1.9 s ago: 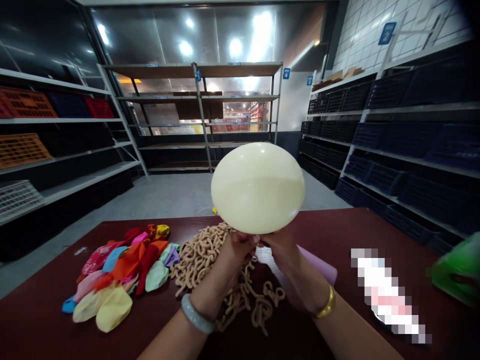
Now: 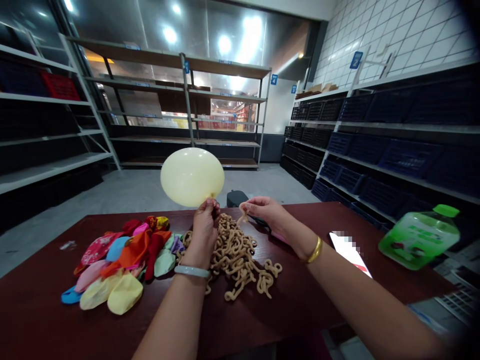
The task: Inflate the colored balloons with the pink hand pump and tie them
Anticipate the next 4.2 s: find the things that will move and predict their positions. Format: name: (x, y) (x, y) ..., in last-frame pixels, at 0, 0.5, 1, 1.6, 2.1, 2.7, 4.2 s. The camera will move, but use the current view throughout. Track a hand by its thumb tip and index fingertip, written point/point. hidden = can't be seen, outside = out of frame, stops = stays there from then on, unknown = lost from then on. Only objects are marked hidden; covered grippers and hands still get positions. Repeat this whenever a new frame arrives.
pale yellow inflated balloon: (193, 178) (212, 177) (233, 189) (236, 184) (232, 153) (245, 185) (234, 182)
tan elastic band: (244, 215) (239, 212) (232, 210) (229, 205) (235, 206) (241, 207) (244, 214)
left hand: (216, 197)/(215, 205) (222, 200)/(219, 206) (229, 205)/(229, 208) (231, 201)/(225, 208) (245, 196)/(237, 198) (242, 203)/(242, 209) (242, 212)/(245, 211)
right hand: (245, 205)/(243, 209) (242, 203)/(243, 207) (235, 199)/(237, 202) (229, 199)/(231, 212) (232, 204)/(225, 207) (246, 208)/(245, 212) (249, 210)/(247, 210)

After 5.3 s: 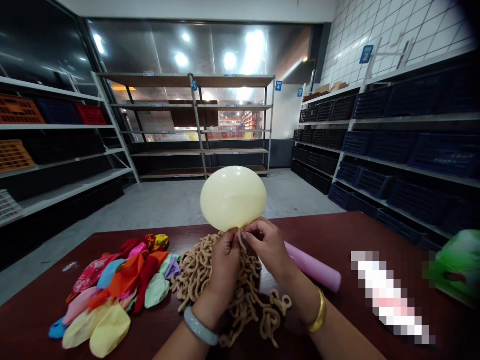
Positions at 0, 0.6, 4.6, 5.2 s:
pale yellow inflated balloon: (233, 199) (236, 186) hidden (204, 220)
red balloon: (146, 276) (146, 276) (179, 229) (226, 207)
left hand: (241, 234)/(245, 231) (238, 231)/(243, 233) (211, 235)/(216, 230) (233, 223)/(234, 226)
right hand: (245, 231)/(247, 234) (248, 224)/(247, 228) (185, 210)/(191, 211) (223, 201)/(225, 203)

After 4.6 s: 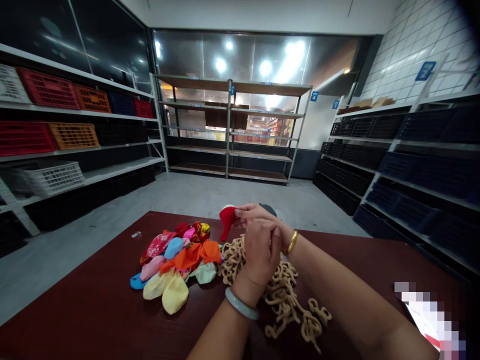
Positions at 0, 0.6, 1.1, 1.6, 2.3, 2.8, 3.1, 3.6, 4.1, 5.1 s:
red balloon: (227, 220) (278, 210) (266, 219) (258, 218) (269, 226) (273, 227) (268, 225) (273, 224) (276, 227) (279, 229)
pink hand pump: (366, 280) (366, 280) (348, 275) (320, 254) (320, 257) (323, 256) (323, 258) (324, 258) (326, 255) (338, 270)
left hand: (275, 232)/(279, 228) (282, 225)/(278, 228) (261, 219)/(264, 218) (251, 219)/(255, 218) (270, 222)/(272, 222) (283, 227)/(282, 224) (280, 224)/(273, 215) (280, 224)/(274, 217) (287, 230)/(285, 226) (290, 231)/(291, 232)
right hand: (241, 205)/(243, 207) (278, 204)/(277, 205) (319, 261)/(317, 243) (303, 261)/(302, 242) (301, 266)/(301, 249) (301, 264)/(301, 246) (301, 265)/(302, 251) (301, 266)/(302, 253) (305, 264)/(302, 244) (307, 272)/(303, 262)

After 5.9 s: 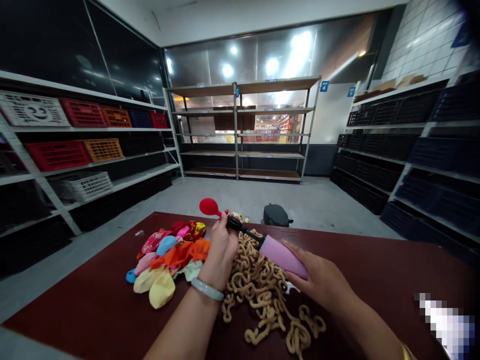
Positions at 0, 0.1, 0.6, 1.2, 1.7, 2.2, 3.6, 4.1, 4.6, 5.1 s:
red balloon: (209, 207) (212, 211) (223, 210) (187, 209) (224, 213) (221, 210) (200, 191) (219, 208) (202, 200) (197, 207)
pink hand pump: (277, 254) (281, 254) (280, 254) (286, 255) (282, 254) (276, 255) (286, 253) (285, 257) (279, 258) (286, 258)
left hand: (226, 213)/(226, 213) (229, 212)/(230, 212) (248, 218)/(248, 222) (210, 205)/(211, 212) (247, 219)/(248, 224) (243, 216)/(242, 222) (226, 198)/(227, 204) (248, 219)/(247, 223) (232, 213)/(231, 217) (225, 210)/(225, 215)
right hand: (288, 271)/(284, 241) (291, 270)/(285, 239) (287, 277)/(283, 242) (300, 278)/(288, 246) (289, 276)/(284, 246) (287, 276)/(280, 243) (288, 270)/(287, 247) (288, 274)/(288, 252) (283, 277)/(280, 252) (289, 274)/(288, 251)

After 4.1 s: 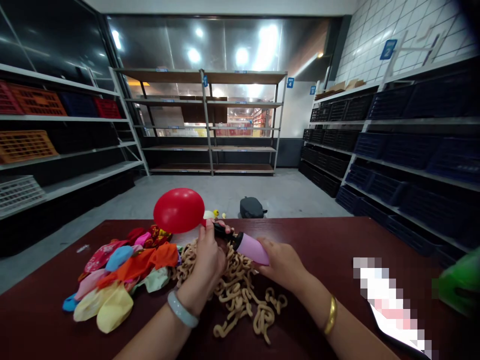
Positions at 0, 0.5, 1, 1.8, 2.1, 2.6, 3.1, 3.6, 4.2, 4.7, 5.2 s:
red balloon: (179, 210) (157, 204) (152, 212) (129, 211) (139, 211) (171, 215) (154, 215) (186, 219) (128, 212) (175, 213) (134, 200)
left hand: (212, 218)/(213, 222) (195, 213)/(195, 218) (187, 212)/(189, 217) (174, 209)/(175, 214) (179, 212)/(181, 217) (212, 222)/(213, 226) (174, 211)/(177, 213) (217, 224)/(221, 226) (170, 209)/(173, 213) (214, 222)/(215, 226) (179, 210)/(180, 216)
right hand: (256, 264)/(256, 244) (250, 269)/(248, 245) (256, 264)/(256, 243) (252, 271)/(249, 247) (258, 266)/(257, 245) (248, 273)/(248, 248) (255, 269)/(256, 243) (255, 267)/(257, 241) (252, 271)/(246, 237) (255, 269)/(249, 236) (253, 271)/(245, 237)

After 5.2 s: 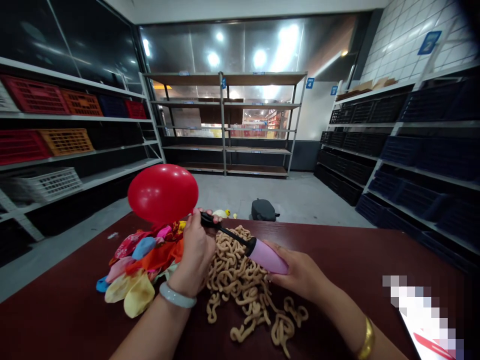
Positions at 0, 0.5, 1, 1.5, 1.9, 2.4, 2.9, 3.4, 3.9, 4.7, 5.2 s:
red balloon: (163, 194) (181, 204) (166, 197) (165, 206) (183, 211) (144, 199) (178, 207) (171, 205) (140, 205) (157, 197) (170, 205)
left hand: (202, 207)/(202, 212) (217, 215)/(218, 221) (206, 208)/(207, 215) (208, 215)/(210, 220) (233, 224)/(235, 227) (192, 207)/(195, 211) (221, 218)/(222, 222) (218, 215)/(220, 221) (193, 208)/(195, 214) (205, 208)/(203, 215) (219, 217)/(220, 222)
right hand: (272, 276)/(263, 239) (276, 272)/(268, 243) (268, 275)/(262, 241) (276, 272)/(267, 244) (270, 273)/(264, 242) (274, 273)/(266, 241) (277, 270)/(269, 240) (271, 274)/(263, 242) (277, 272)/(269, 243) (273, 271)/(266, 240) (277, 268)/(272, 238)

